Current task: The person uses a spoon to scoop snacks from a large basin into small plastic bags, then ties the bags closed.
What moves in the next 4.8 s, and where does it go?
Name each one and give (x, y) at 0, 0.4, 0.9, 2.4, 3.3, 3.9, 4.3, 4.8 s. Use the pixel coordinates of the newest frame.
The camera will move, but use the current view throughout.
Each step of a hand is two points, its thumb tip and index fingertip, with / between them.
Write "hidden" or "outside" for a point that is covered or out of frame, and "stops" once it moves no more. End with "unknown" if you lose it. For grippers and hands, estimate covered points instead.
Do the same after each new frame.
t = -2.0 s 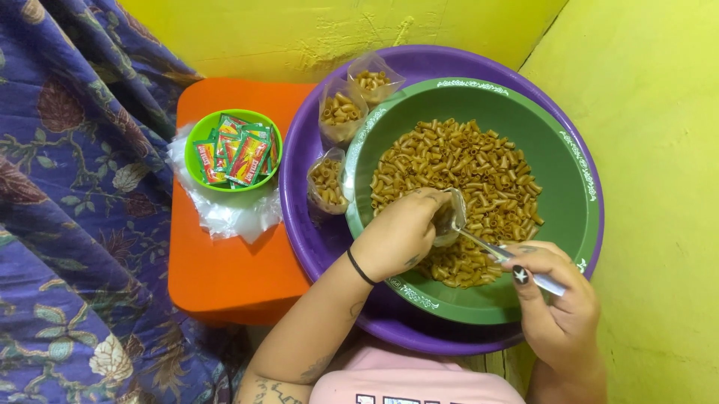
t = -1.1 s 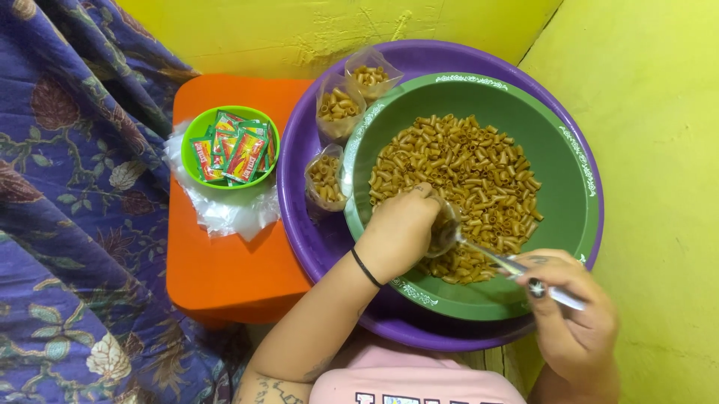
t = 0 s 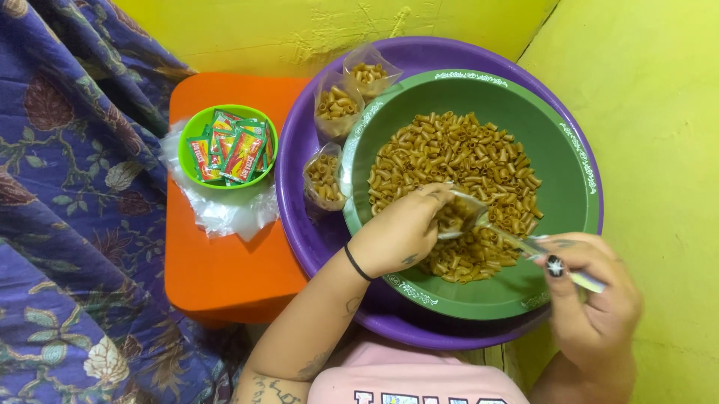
metal spoon: (519, 242) (497, 250) (492, 250) (515, 195) (531, 229) (494, 237) (514, 241) (505, 253)
left hand: (425, 225)/(451, 193) (424, 224)/(450, 199) (429, 226)/(437, 211) (422, 223)/(444, 207) (424, 221)/(430, 219) (429, 222)/(455, 196) (433, 219)/(453, 184) (418, 223)/(432, 225)
right hand: (549, 264)/(540, 262) (524, 268)/(511, 265) (512, 272)/(501, 264) (539, 200)/(532, 201) (573, 270)/(562, 241) (503, 255)/(501, 250) (538, 261)/(531, 259) (522, 270)/(515, 266)

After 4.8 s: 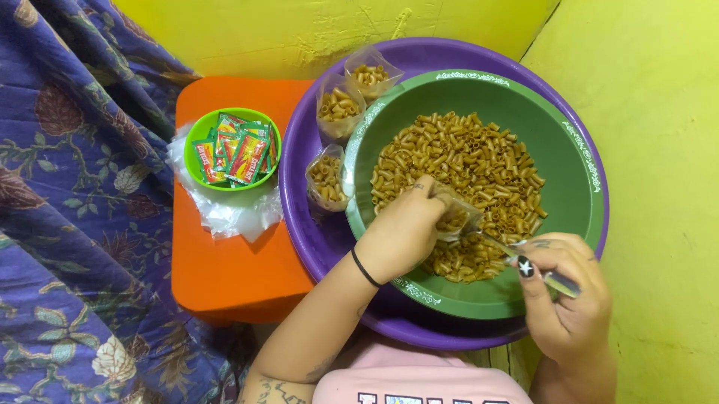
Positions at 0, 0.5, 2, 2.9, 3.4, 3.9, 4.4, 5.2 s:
metal spoon: (506, 250) (493, 237) (494, 241) (509, 242) (511, 250) (512, 242) (507, 235) (512, 239)
left hand: (419, 221)/(433, 224) (427, 224)/(455, 197) (431, 224)/(455, 192) (420, 220)/(450, 198) (428, 222)/(467, 191) (425, 219)/(452, 182) (424, 220)/(453, 188) (421, 222)/(451, 211)
right hand: (523, 268)/(516, 263) (510, 256)/(503, 247) (505, 254)/(498, 253) (526, 259)/(520, 258) (536, 269)/(525, 266) (542, 256)/(527, 259) (525, 250)/(514, 247) (533, 252)/(522, 253)

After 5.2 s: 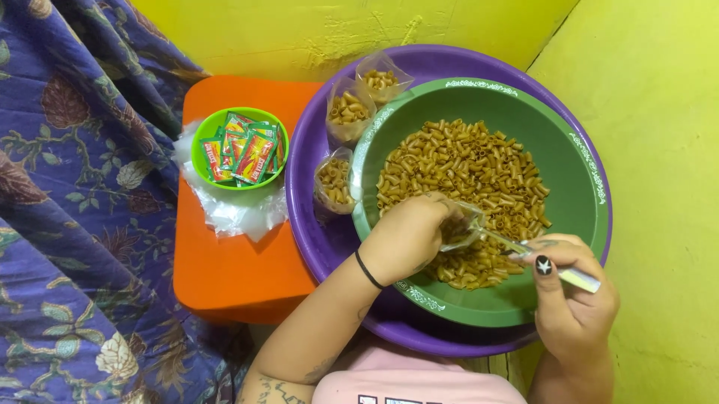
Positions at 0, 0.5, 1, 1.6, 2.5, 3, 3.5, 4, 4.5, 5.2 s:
metal spoon: (518, 247) (578, 189) (529, 175) (556, 219) (518, 264) (512, 262) (508, 253) (513, 247) (512, 251) (505, 255)
left hand: (426, 228)/(456, 218) (436, 228)/(459, 216) (430, 234)/(466, 211) (433, 229)/(454, 211) (432, 230)/(459, 208) (436, 229)/(467, 209) (436, 230)/(459, 211) (440, 230)/(467, 207) (439, 229)/(464, 203) (436, 228)/(458, 204)
right hand: (539, 261)/(528, 261) (622, 185)/(615, 182) (561, 161)/(553, 166) (601, 245)/(593, 229) (549, 285)/(534, 283) (528, 282)/(512, 275) (535, 262)/(517, 268) (541, 262)/(526, 262) (540, 264)/(529, 269) (524, 269)/(510, 272)

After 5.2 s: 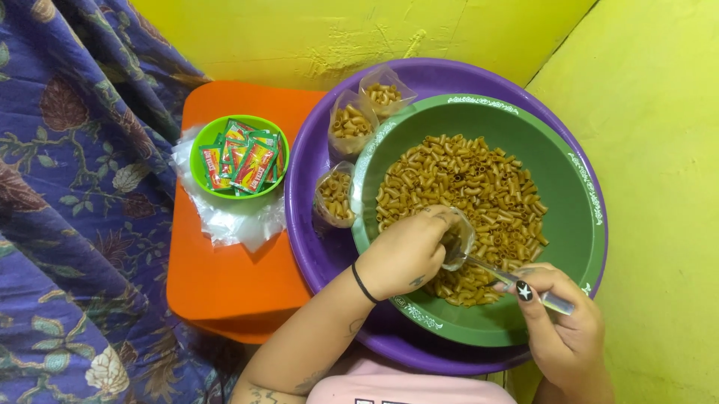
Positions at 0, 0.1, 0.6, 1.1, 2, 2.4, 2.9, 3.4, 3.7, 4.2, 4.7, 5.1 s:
metal spoon: (503, 276) (515, 276) (518, 286) (520, 279) (512, 207) (545, 228) (518, 271) (511, 272) (543, 284) (523, 283) (516, 275) (511, 273)
small clear plastic snack bag: (457, 239) (460, 240) (459, 255) (462, 247) (463, 246) (460, 247) (460, 241) (458, 239) (472, 244) (462, 248) (464, 239) (466, 244)
left hand: (435, 245)/(457, 221) (431, 245)/(457, 227) (444, 251)/(465, 245) (437, 246)/(468, 225) (444, 244)/(463, 229) (441, 245)/(454, 235) (430, 245)/(464, 224) (439, 249)/(471, 226) (444, 248)/(474, 222) (429, 249)/(452, 243) (439, 244)/(464, 216) (441, 248)/(470, 230)
right hand: (522, 291)/(507, 293) (543, 297)/(527, 298) (548, 304)/(531, 307) (554, 295)/(540, 298) (543, 206)/(538, 205) (601, 243)/(589, 238) (540, 300)/(530, 290) (533, 290)/(525, 287) (573, 306)/(565, 301) (542, 301)/(529, 300) (542, 293)/(529, 292) (530, 291)/(517, 291)

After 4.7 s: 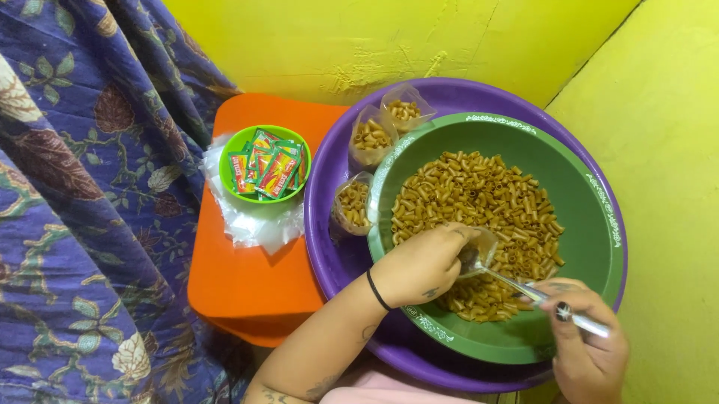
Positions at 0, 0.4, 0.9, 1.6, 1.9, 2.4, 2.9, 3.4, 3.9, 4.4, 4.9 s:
metal spoon: (528, 291) (523, 288) (518, 286) (531, 293) (516, 282) (510, 289) (520, 296) (577, 245) (526, 231) (557, 243) (507, 284)
left hand: (452, 256)/(477, 231) (453, 260)/(483, 244) (451, 258)/(479, 233) (444, 250)/(467, 221) (451, 258)/(479, 233) (451, 260)/(472, 235) (451, 261)/(470, 243) (442, 263)/(478, 247) (447, 248)/(466, 224) (444, 248)/(460, 224) (441, 248)/(466, 222)
right hand: (554, 311)/(541, 308) (542, 308)/(529, 307) (544, 307)/(533, 306) (564, 317)/(552, 316) (536, 295)/(529, 293) (525, 310)/(514, 307) (542, 319)/(527, 313) (608, 255)/(598, 247) (554, 234)/(536, 228) (614, 263)/(593, 252) (528, 312)/(515, 297)

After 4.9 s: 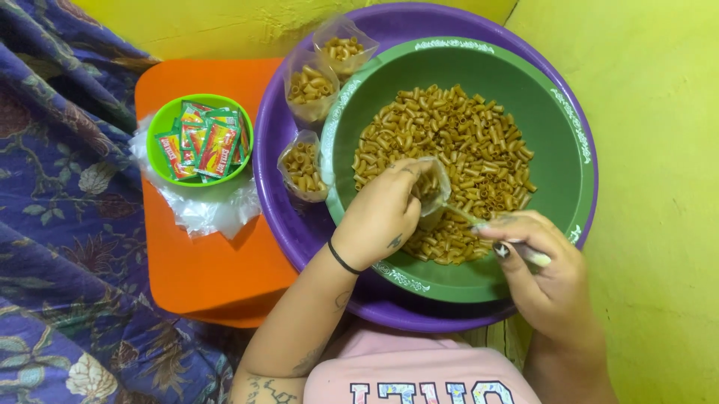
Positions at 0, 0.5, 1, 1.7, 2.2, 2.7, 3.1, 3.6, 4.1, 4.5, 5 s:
metal spoon: (476, 223) (488, 214) (486, 224) (478, 221) (494, 231) (502, 231) (483, 230) (540, 198) (498, 166) (507, 168) (525, 205)
small clear plastic snack bag: (431, 189) (436, 195) (442, 204) (437, 196) (440, 202) (439, 209) (433, 197) (435, 200) (438, 200) (438, 204) (434, 205)
left hand: (407, 198)/(430, 165) (416, 204)/(439, 168) (411, 211)/(450, 188) (412, 202)/(440, 174) (412, 201)/(439, 190) (410, 213)/(418, 206) (413, 202)/(443, 174) (412, 204)/(442, 180) (416, 204)/(443, 183) (417, 207)/(444, 187) (413, 201)/(412, 208)
right hand: (500, 248)/(486, 235) (514, 231)/(499, 227) (504, 239)/(492, 238) (500, 237)/(488, 237) (519, 250)/(508, 251) (533, 247)/(518, 254) (505, 247)/(490, 253) (620, 241)/(577, 224) (530, 169)/(516, 167) (548, 165)/(528, 165) (575, 241)/(559, 218)

